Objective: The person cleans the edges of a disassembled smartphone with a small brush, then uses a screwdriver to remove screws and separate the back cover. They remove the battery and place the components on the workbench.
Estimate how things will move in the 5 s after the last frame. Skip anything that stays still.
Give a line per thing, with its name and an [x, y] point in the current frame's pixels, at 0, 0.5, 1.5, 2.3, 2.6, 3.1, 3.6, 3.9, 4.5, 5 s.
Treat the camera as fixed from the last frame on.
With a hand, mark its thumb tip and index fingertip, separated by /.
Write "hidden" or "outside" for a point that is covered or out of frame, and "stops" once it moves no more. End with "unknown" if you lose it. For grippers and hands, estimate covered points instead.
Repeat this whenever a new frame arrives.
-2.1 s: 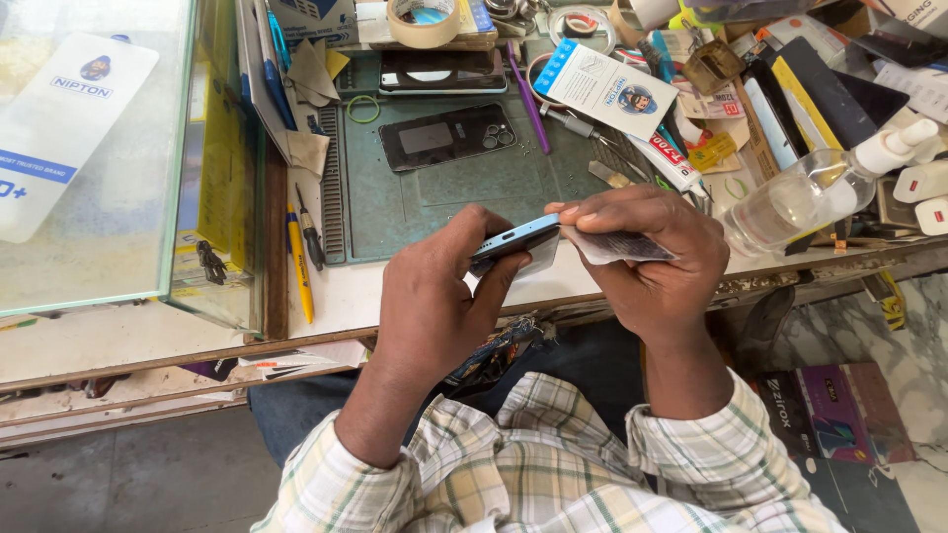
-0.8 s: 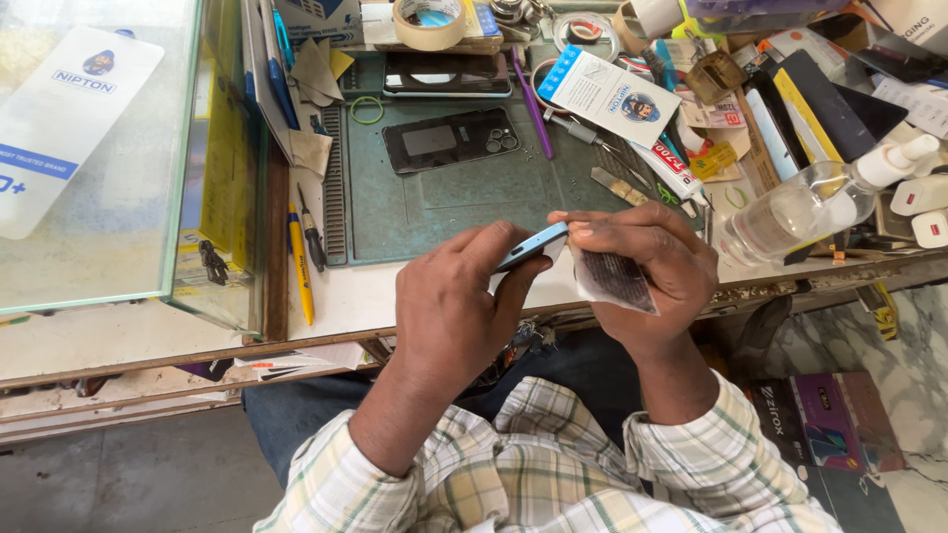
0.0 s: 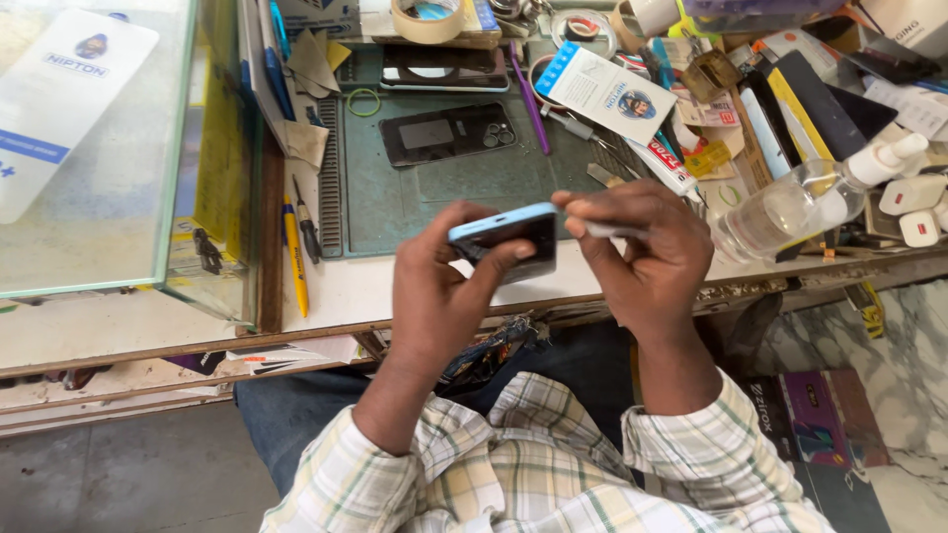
light blue smartphone: [507, 243] [464, 278] [492, 279] [489, 268] [492, 263] [478, 269] [476, 270] [477, 267] [482, 265] [480, 257]
thin translucent dark plastic card: [610, 230] [644, 229] [549, 310] [542, 301] [545, 273] [533, 303] [528, 294] [541, 295] [605, 264] [584, 278]
left hand: [528, 248]/[504, 229] [432, 298]/[422, 274] [488, 289]/[476, 266] [481, 281]/[468, 271] [482, 277]/[469, 268] [475, 279]/[460, 271] [472, 282]/[459, 272] [471, 281]/[457, 271] [474, 274]/[460, 264] [479, 268]/[464, 254]
right hand: [578, 219]/[591, 206] [616, 239]/[619, 231] [552, 284]/[543, 281] [546, 276]/[536, 270] [568, 272]/[549, 250] [542, 277]/[527, 272] [550, 279]/[527, 265] [564, 272]/[538, 264] [578, 259]/[578, 247] [554, 263]/[557, 248]

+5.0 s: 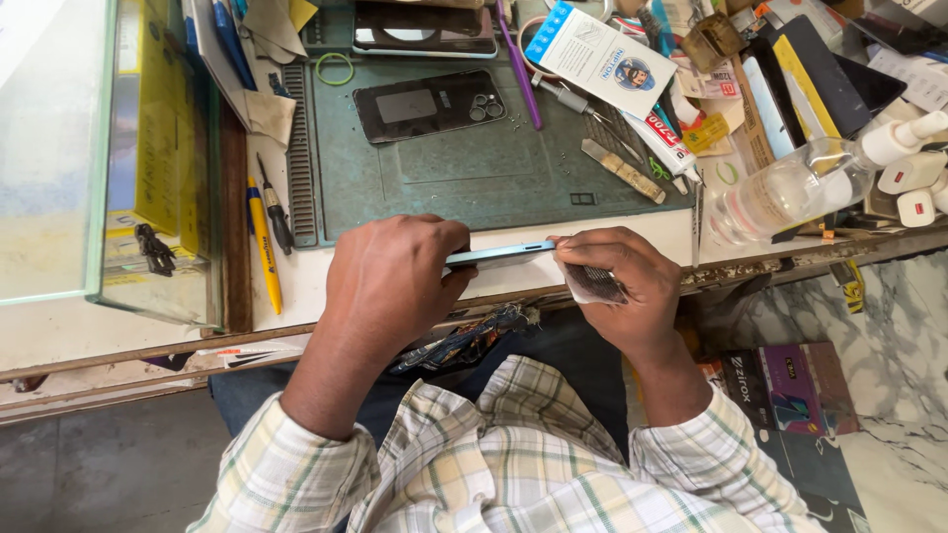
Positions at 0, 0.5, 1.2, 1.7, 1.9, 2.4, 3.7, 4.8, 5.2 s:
light blue smartphone: [474, 258] [464, 258] [458, 257] [451, 253] [447, 257] [442, 283] [454, 264] [475, 336] [488, 379]
thin translucent dark plastic card: [592, 281] [560, 292] [534, 292] [516, 280] [527, 283] [555, 246] [567, 281] [582, 258] [537, 310]
left hand: [473, 271]/[455, 254] [459, 270]/[440, 260] [450, 271]/[433, 260] [444, 271]/[428, 257] [437, 270]/[422, 260] [420, 283]/[412, 277] [425, 284]/[424, 260] [451, 326]/[444, 315] [475, 364]/[469, 351]
right hand: [558, 263]/[563, 248] [536, 275]/[539, 254] [554, 275]/[525, 255] [546, 271]/[513, 246] [539, 277]/[509, 245] [554, 258]/[540, 231] [527, 275]/[531, 265] [571, 283]/[562, 281] [536, 337]/[542, 304]

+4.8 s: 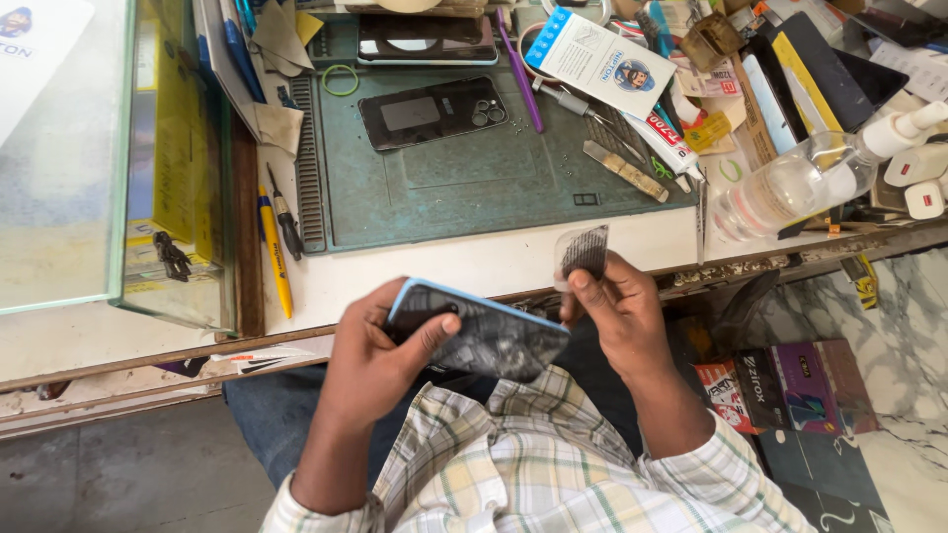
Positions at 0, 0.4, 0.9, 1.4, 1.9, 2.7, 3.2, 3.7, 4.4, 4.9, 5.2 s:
light blue smartphone: [478, 332] [492, 374] [500, 396] [501, 403] [502, 399] [508, 396] [506, 396] [507, 397] [515, 391] [516, 375] [506, 377]
thin translucent dark plastic card: [582, 255] [539, 306] [542, 335] [531, 362] [533, 366] [524, 378] [531, 355] [531, 375] [534, 364] [556, 315] [548, 331]
left hand: [455, 322]/[448, 312] [480, 360]/[474, 348] [493, 385]/[478, 377] [503, 398]/[491, 384] [504, 393]/[494, 379] [515, 396]/[509, 370] [511, 389]/[498, 376] [510, 383]/[506, 370] [519, 387]/[503, 372] [523, 364]/[509, 342] [511, 365]/[500, 349]
right hand: [572, 279]/[563, 278] [539, 333]/[544, 300] [527, 361]/[519, 348] [506, 382]/[505, 372] [507, 380]/[509, 366] [506, 376]/[504, 356] [509, 370]/[510, 357] [512, 378]/[509, 359] [513, 364]/[508, 345] [541, 329]/[536, 316] [540, 358]/[531, 344]

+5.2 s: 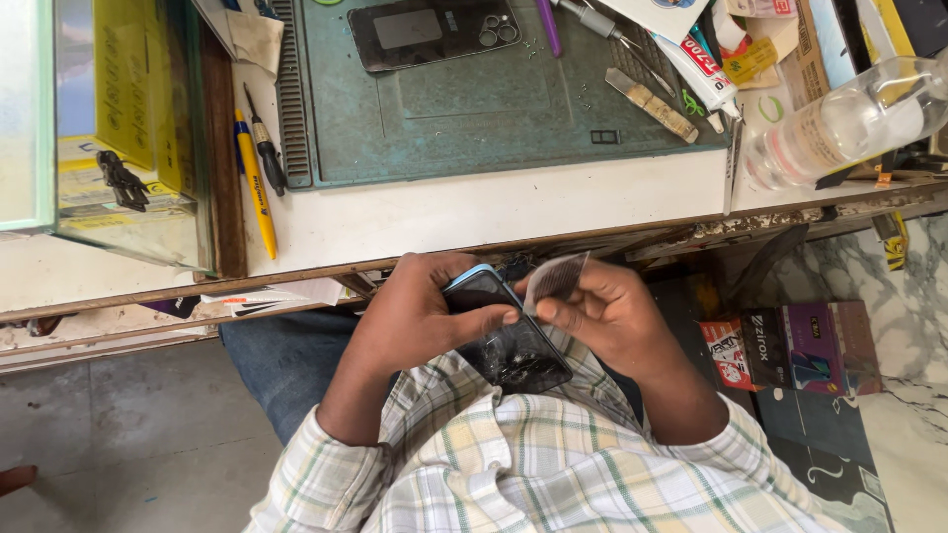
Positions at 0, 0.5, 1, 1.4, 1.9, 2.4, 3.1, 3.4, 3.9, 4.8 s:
light blue smartphone: [505, 330] [528, 307] [493, 350] [489, 360] [509, 355] [521, 372] [481, 377] [476, 382] [476, 384] [445, 381]
thin translucent dark plastic card: [555, 280] [578, 324] [602, 310] [553, 316] [539, 327] [510, 358] [536, 357] [540, 352] [460, 380] [413, 373]
left hand: [511, 317]/[499, 299] [511, 297]/[514, 266] [492, 333]/[480, 331] [505, 349]/[479, 350] [520, 360]/[498, 350] [529, 375]/[517, 363] [449, 394]/[461, 363] [451, 387]/[462, 366] [463, 390]/[468, 369] [470, 404]/[478, 371]
right hand: [545, 310]/[535, 294] [556, 336]/[554, 322] [581, 323]/[584, 305] [539, 341]/[545, 318] [531, 336]/[529, 319] [536, 351]/[510, 339] [544, 350]/[528, 342] [539, 357]/[520, 345] [487, 373]/[461, 359] [434, 374]/[414, 359]

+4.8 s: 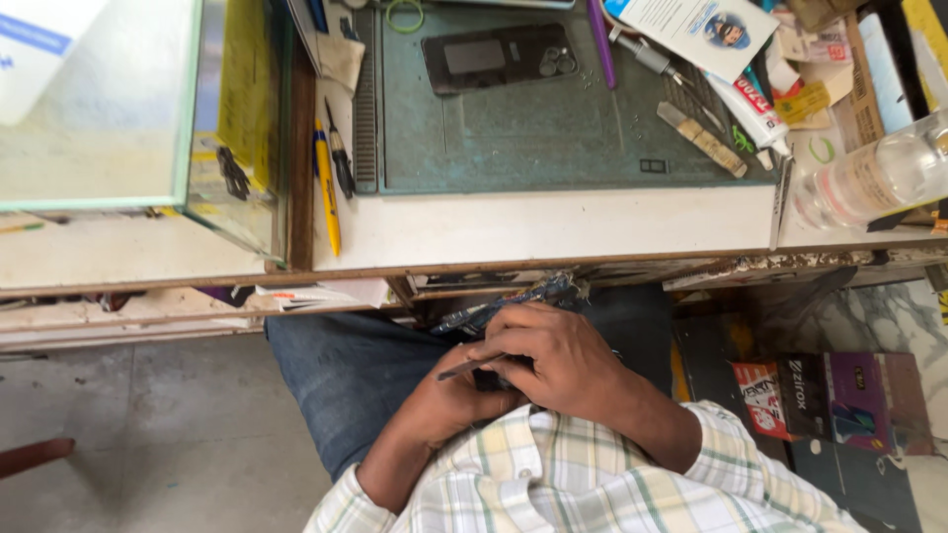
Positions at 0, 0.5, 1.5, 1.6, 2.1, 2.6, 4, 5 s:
light blue smartphone: [496, 379] [539, 370] [535, 377] [535, 375] [534, 379] [532, 378] [550, 351] [590, 396]
thin translucent dark plastic card: [471, 366] [519, 344] [501, 306] [500, 307] [511, 305] [520, 334] [572, 279] [605, 323]
left hand: [519, 403]/[528, 372] [533, 373]/[530, 341] [518, 363]/[512, 338] [518, 362]/[514, 337] [520, 366]/[522, 332] [524, 374]/[514, 346] [538, 341]/[551, 300] [597, 380]/[604, 340]
right hand: [490, 368]/[473, 352] [524, 349]/[508, 327] [516, 331]/[512, 310] [515, 330]/[512, 310] [524, 337]/[524, 315] [520, 343]/[516, 319] [553, 294]/[542, 272] [630, 330]/[612, 311]

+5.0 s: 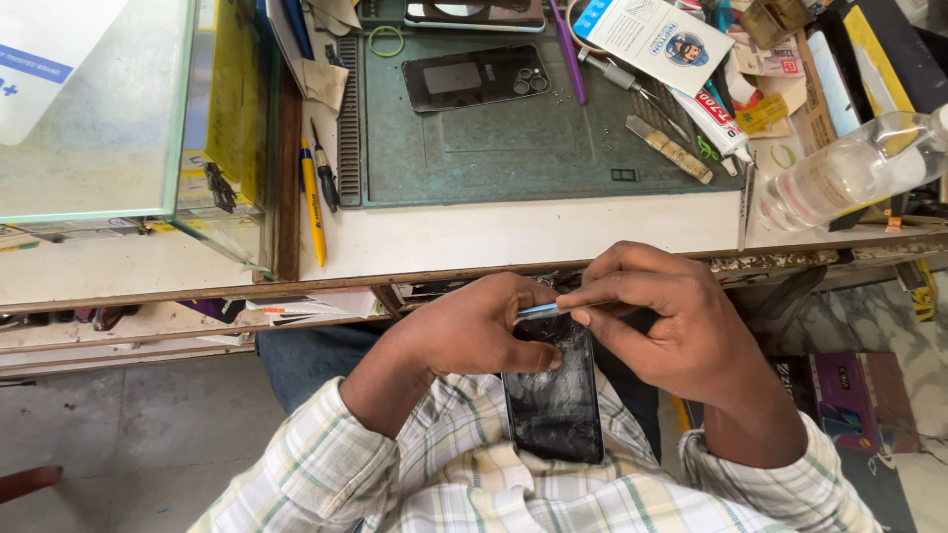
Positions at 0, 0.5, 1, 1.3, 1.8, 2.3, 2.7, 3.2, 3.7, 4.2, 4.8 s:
light blue smartphone: [552, 382] [552, 402] [549, 389] [561, 395] [566, 405] [570, 402] [562, 400] [558, 424] [558, 391] [543, 366] [518, 339]
thin translucent dark plastic card: [560, 311] [556, 352] [559, 335] [571, 350] [539, 359] [536, 348] [535, 348] [523, 377] [573, 325] [712, 127] [663, 159]
left hand: [557, 366]/[566, 331] [554, 395]/[565, 347] [562, 378]/[563, 355] [571, 385]/[568, 369] [581, 400]/[581, 372] [584, 392]/[582, 369] [581, 385]/[580, 363] [582, 407]/[574, 383] [578, 381]/[580, 358] [559, 348]/[554, 345] [506, 326]/[515, 303]
right hand: [583, 317]/[564, 299] [601, 340]/[559, 322] [603, 333]/[566, 315] [610, 342]/[580, 322] [587, 353]/[555, 337] [587, 344]/[563, 331] [579, 339]/[552, 323] [567, 354]/[534, 343] [555, 330]/[545, 311] [726, 149]/[726, 128] [633, 377]/[511, 350]

